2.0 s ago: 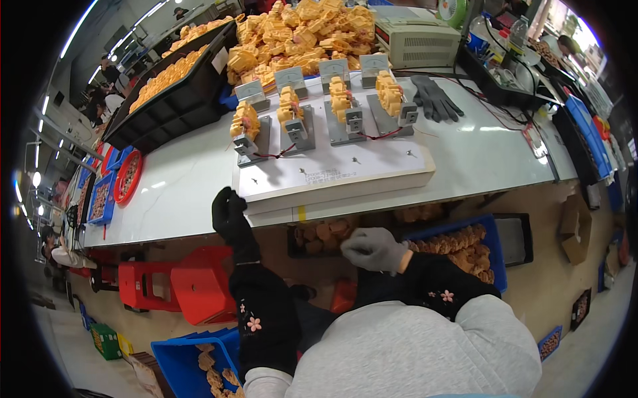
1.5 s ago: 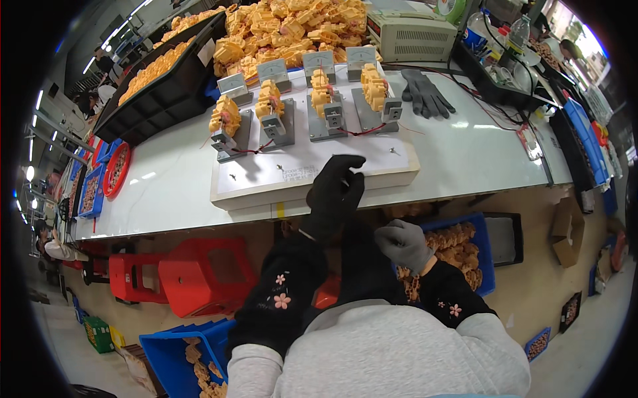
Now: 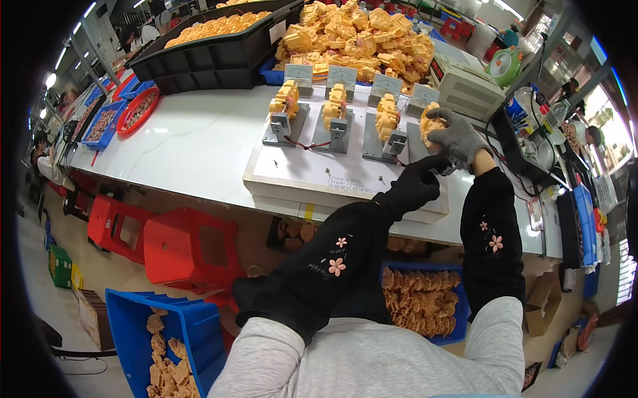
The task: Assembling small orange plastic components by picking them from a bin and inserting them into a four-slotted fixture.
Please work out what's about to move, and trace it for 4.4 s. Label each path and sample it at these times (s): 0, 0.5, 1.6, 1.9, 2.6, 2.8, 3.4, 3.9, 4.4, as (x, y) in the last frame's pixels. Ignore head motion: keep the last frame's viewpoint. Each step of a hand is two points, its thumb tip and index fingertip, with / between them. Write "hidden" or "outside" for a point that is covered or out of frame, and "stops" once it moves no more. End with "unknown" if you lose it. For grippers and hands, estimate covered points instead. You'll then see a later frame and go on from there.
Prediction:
orange plastic component: (431, 125) (392, 67) hidden hidden hidden hidden hidden hidden hidden
orange plastic component: (387, 115) (383, 117) (321, 8) hidden hidden hidden hidden hidden hidden
orange plastic component: (335, 103) (335, 103) (335, 103) (335, 103) (335, 106) (338, 108) (301, 61) (288, 13) hidden
orange plastic component: (285, 100) (285, 100) (285, 100) (285, 100) (285, 100) (285, 100) (283, 94) (276, 24) outside
left hand: (436, 189)/(446, 162) (398, 166)/(391, 135) (295, 196)/(295, 173) (260, 172)/(258, 151) (341, 174)/(343, 142) (336, 176)/(343, 146) (298, 161)/(286, 141) (301, 165)/(293, 153) (296, 170)/(282, 152)
right hand: (432, 137)/(429, 116) (382, 98)/(389, 73) (324, 19)/(321, 0) (331, 18)/(331, 7) (330, 134)/(338, 105) (332, 133)/(340, 111) (280, 102)/(298, 78) (282, 44)/(291, 21) outside

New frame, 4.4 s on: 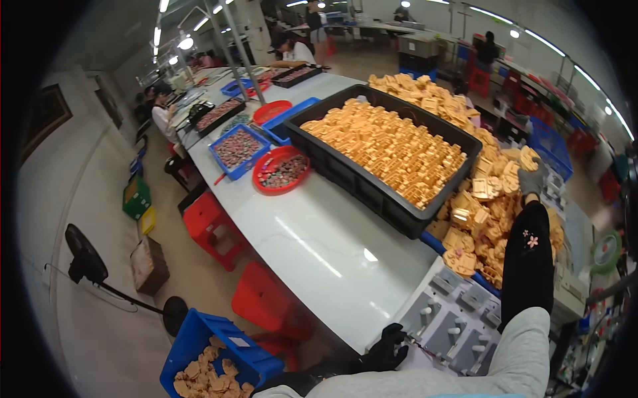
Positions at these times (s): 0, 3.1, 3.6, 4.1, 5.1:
orange plastic component: hidden (518, 348) (511, 342) (504, 353) (504, 353)
left hand: (405, 347)/(403, 333) (517, 354)/(527, 336) (506, 352)/(511, 343) (326, 329)/(326, 319) (240, 358)/(238, 353)
right hand: (522, 168)/(533, 159) (484, 381)/(492, 379) (484, 382)/(492, 380) (517, 370)/(525, 372) (497, 376)/(509, 370)

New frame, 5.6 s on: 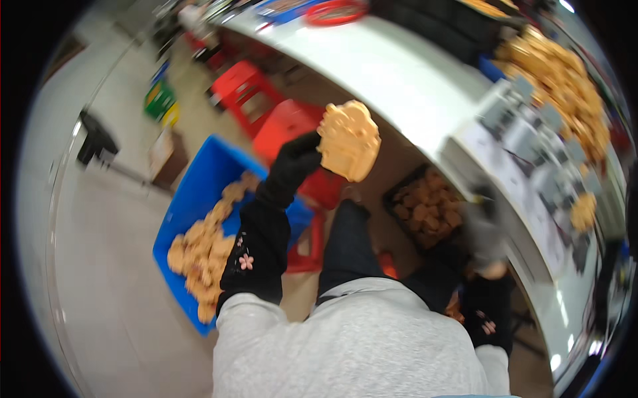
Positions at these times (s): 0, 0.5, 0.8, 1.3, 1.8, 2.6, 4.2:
orange plastic component: (348, 140) (503, 173) (568, 159) (577, 170) (585, 185) stops
left hand: (320, 158)/(326, 136) (492, 189)/(498, 160) (568, 153)/(566, 130) (580, 188)/(579, 166) (568, 226)/(571, 213) (567, 230)/(576, 216) (578, 229)/(596, 220)
right hand: (478, 209)/(492, 183) (536, 212)/(554, 188) (553, 209)/(563, 205) (552, 210)/(561, 206) (576, 260)/(586, 266) (571, 254)/(578, 256) (573, 241)/(581, 247)

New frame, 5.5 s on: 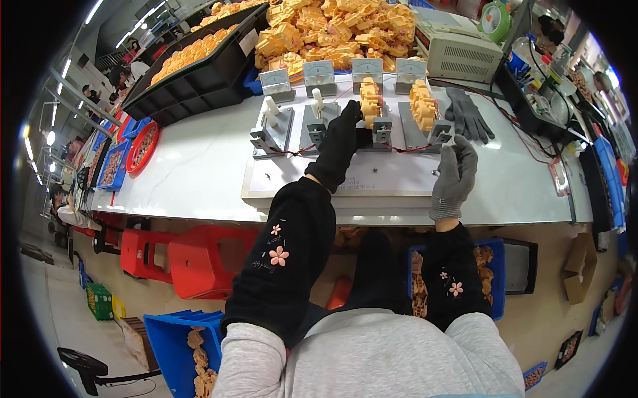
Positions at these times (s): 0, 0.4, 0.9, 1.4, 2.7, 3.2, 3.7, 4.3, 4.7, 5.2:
orange plastic component: hidden hidden hidden hidden (221, 332) (219, 340) (146, 276) (311, 74) (323, 99) (314, 105)
left hand: (354, 106)/(370, 106) (370, 113)/(363, 101) (358, 160)/(339, 119) (162, 345)/(157, 343) (223, 340)/(210, 338) (217, 340)/(218, 339) (144, 288)/(144, 276) (325, 84)/(305, 61) (317, 111)/(327, 87) (146, 245)/(139, 234)
right hand: (447, 148)/(454, 137) (445, 145)/(455, 138) (446, 146)/(452, 137) (434, 125)/(431, 136) (387, 178)/(389, 158) (382, 172)/(384, 152) (317, 136)/(324, 120) (304, 157)/(310, 145) (304, 155)/(311, 140) (327, 148)/(323, 130)

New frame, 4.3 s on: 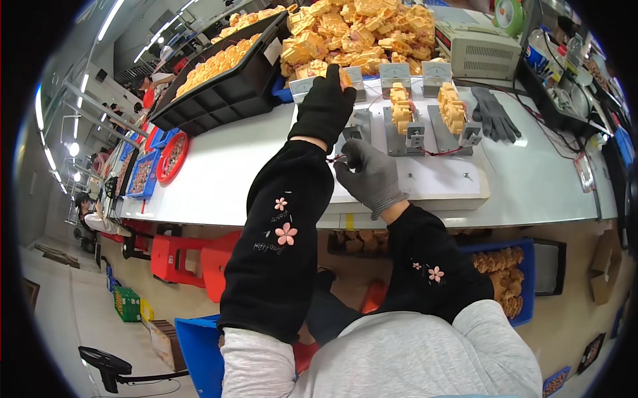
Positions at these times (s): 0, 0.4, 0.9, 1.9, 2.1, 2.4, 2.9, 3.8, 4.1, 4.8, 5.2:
orange plastic component: (342, 82) (355, 106) (347, 111) stops
orange plastic component: hidden hidden hidden (254, 365) (214, 341) (216, 295) (283, 226) (292, 99) (295, 106) (298, 120) (298, 120)
left hand: (355, 90)/(333, 69) (350, 117)/(357, 94) (182, 251)/(174, 240) (261, 370)/(251, 363) (210, 343)/(208, 338) (210, 299)/(201, 281) (301, 248)/(278, 218) (294, 95)/(280, 81) (294, 102)/(287, 86) (251, 190)/(253, 184) (263, 166)/(268, 154)
right hand: (341, 163)/(346, 152) (341, 162)/(347, 147) (362, 153)/(357, 136) (367, 174)/(354, 162) (370, 184)/(357, 171) (289, 257)/(279, 233) (308, 240)/(292, 234) (299, 180)/(298, 153) (298, 183)/(298, 156) (295, 184)/(302, 183) (295, 187)/(305, 186)

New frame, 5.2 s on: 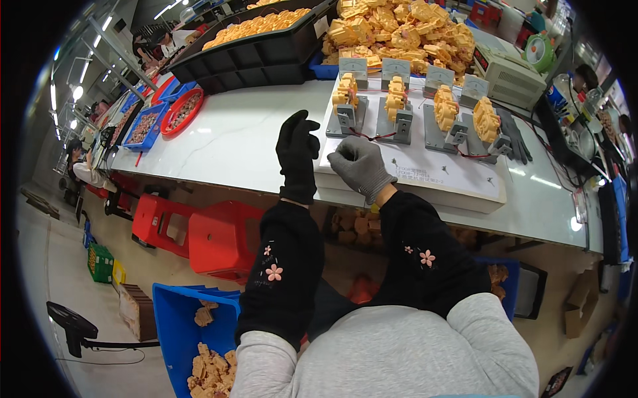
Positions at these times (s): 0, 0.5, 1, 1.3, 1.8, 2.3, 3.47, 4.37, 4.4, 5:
left hand: (304, 127)/(311, 118) (360, 208)/(360, 196) (400, 186)/(405, 180) (370, 97)/(390, 108) (381, 118)/(378, 115) (376, 170)/(375, 155) (350, 150)/(333, 140) (333, 136)/(330, 139) (333, 137)/(330, 139) (432, 176)/(435, 161)
right hand: (331, 156)/(341, 158) (370, 156)/(348, 138) (444, 162)/(434, 143) (403, 165)/(401, 160) (402, 166)/(401, 161) (403, 167)/(401, 164) (393, 162)/(398, 155) (491, 163)/(491, 160) (496, 161)/(493, 161) (525, 170)/(509, 175)

